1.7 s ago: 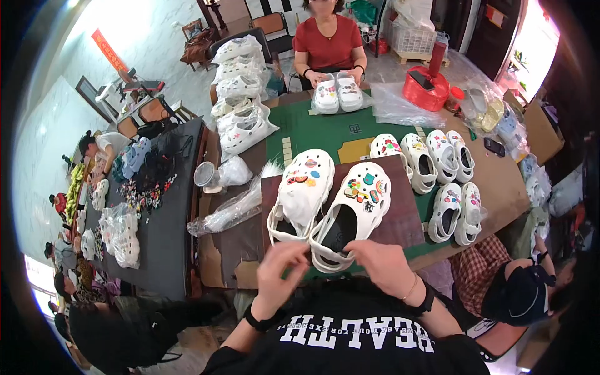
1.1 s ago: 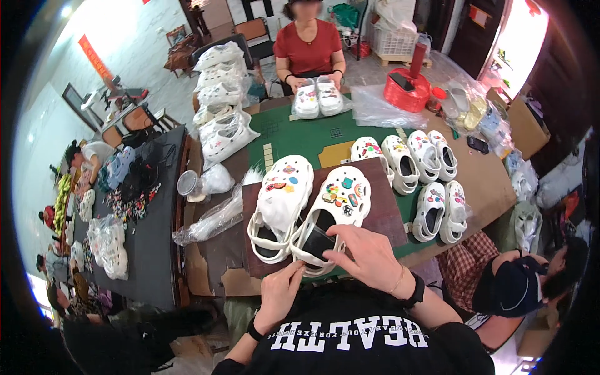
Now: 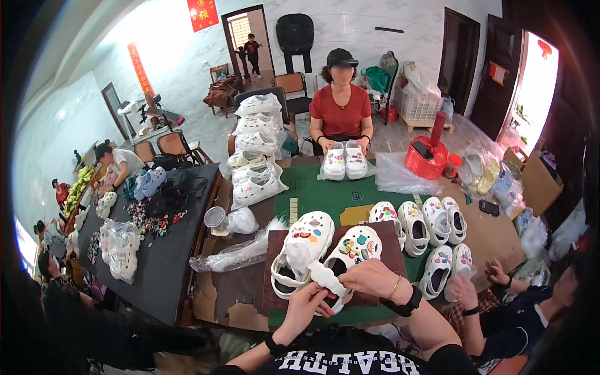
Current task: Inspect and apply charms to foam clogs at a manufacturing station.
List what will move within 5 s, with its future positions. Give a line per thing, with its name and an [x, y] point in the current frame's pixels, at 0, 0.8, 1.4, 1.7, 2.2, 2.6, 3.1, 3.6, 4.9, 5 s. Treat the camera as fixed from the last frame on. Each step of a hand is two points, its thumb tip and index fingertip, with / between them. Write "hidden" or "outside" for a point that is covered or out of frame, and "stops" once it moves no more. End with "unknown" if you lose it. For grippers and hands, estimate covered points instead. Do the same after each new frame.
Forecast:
thin clear plastic tie: hidden [263, 294] hidden hidden hidden hidden hidden hidden [102, 289] [92, 307]
left hand: [324, 291]/[328, 288] [262, 293]/[261, 287] [282, 286]/[283, 282] [290, 278]/[286, 274] [292, 277]/[290, 272] [295, 277]/[300, 272] [278, 279]/[278, 272] [308, 274]/[308, 270] [105, 294]/[100, 285] [101, 297]/[91, 292]
right hand: [345, 284]/[348, 283] [304, 284]/[300, 276] [295, 269]/[300, 264] [307, 264]/[303, 262] [305, 266]/[299, 263] [303, 267]/[298, 264] [326, 257]/[327, 253] [357, 271]/[353, 263] [311, 286]/[316, 255] [304, 288]/[309, 258]

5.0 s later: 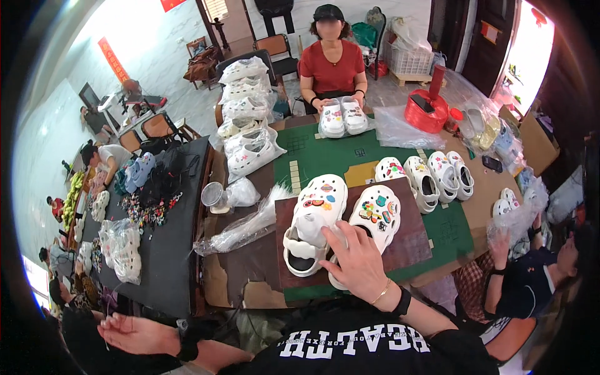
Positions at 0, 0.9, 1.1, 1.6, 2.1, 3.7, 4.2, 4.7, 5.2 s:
left hand: [110, 322]/[99, 318] [271, 231]/[277, 231] [281, 236]/[289, 238] [315, 242]/[319, 241] [317, 235]/[319, 233] [341, 248]/[335, 244] [338, 250]/[333, 247] [333, 252]/[328, 247] [339, 262]/[337, 252]
right hand: [325, 263]/[327, 230] [320, 246]/[317, 215] [329, 249]/[317, 223] [343, 258]/[332, 228] [342, 256]/[337, 237] [368, 238]/[366, 237] [460, 205]/[452, 199] [504, 213]/[501, 206] [376, 256]/[372, 236]

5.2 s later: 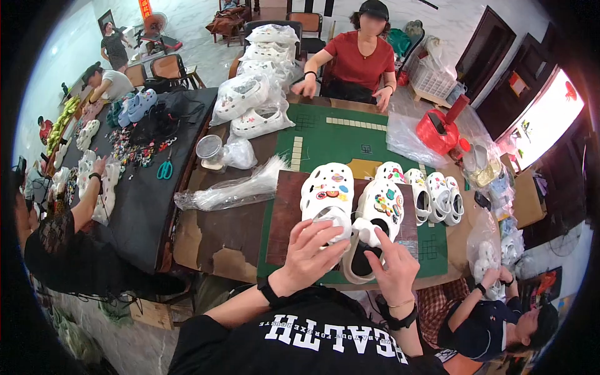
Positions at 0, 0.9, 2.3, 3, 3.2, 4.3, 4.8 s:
white charm clog with stuffing: [325, 208] [327, 213] [325, 220] [324, 216] stops
left hand: [338, 249]/[340, 238] [342, 241]/[355, 213] [340, 233]/[351, 211] [336, 247]/[348, 220] [342, 249]/[355, 220] [337, 265]/[344, 257] [353, 264]/[350, 257]
right hand: [373, 253]/[377, 232] [383, 236]/[390, 221] [380, 235]/[385, 217] [369, 252]/[371, 241] [374, 248]/[380, 235] [373, 255]/[366, 252] [370, 255]/[360, 252]

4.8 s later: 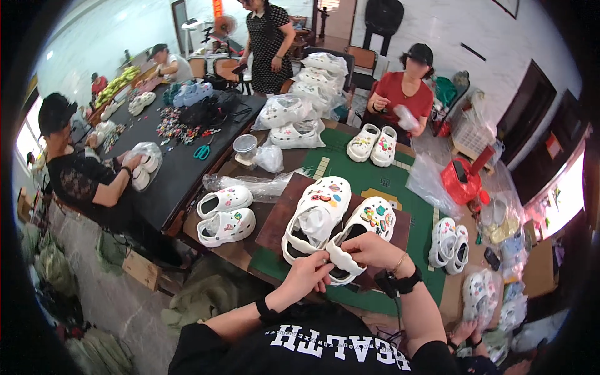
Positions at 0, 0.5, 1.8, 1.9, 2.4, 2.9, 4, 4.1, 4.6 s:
thin clear plastic tie: hidden hidden hidden [345, 245] [329, 243] [308, 240] [381, 283] [379, 281] [313, 245]
left hand: [331, 265]/[332, 260] [334, 263]/[333, 264] [282, 243]/[281, 241] [287, 238]/[285, 237] [270, 226]/[272, 224] [306, 242]/[312, 239] [303, 227]/[307, 225] [303, 228]/[307, 225] [299, 237]/[299, 234]
right hand: [349, 261]/[342, 257] [352, 255]/[340, 245] [303, 236]/[305, 231] [303, 235]/[305, 231] [307, 232]/[303, 226] [323, 261]/[320, 245] [399, 295]/[386, 280] [391, 292]/[378, 279] [325, 257]/[328, 252]

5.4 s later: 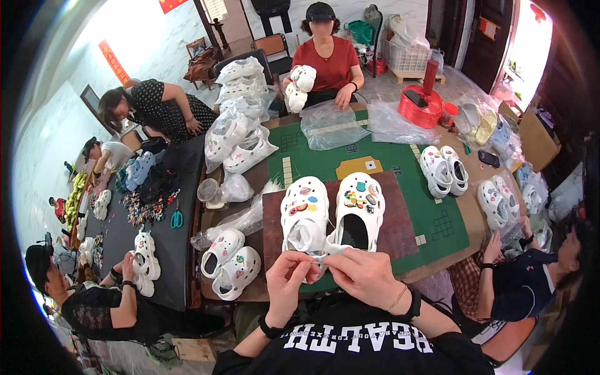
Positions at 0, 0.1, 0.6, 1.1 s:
thin clear plastic tie: [318, 262] [319, 262] [321, 269] [322, 276]
left hand: [305, 261]/[308, 261] [307, 262]/[309, 261] [315, 271]/[314, 267] [316, 280]/[316, 276]
right hand: [335, 268]/[330, 263] [334, 269]/[330, 264] [335, 273]/[330, 268] [332, 283]/[330, 278]

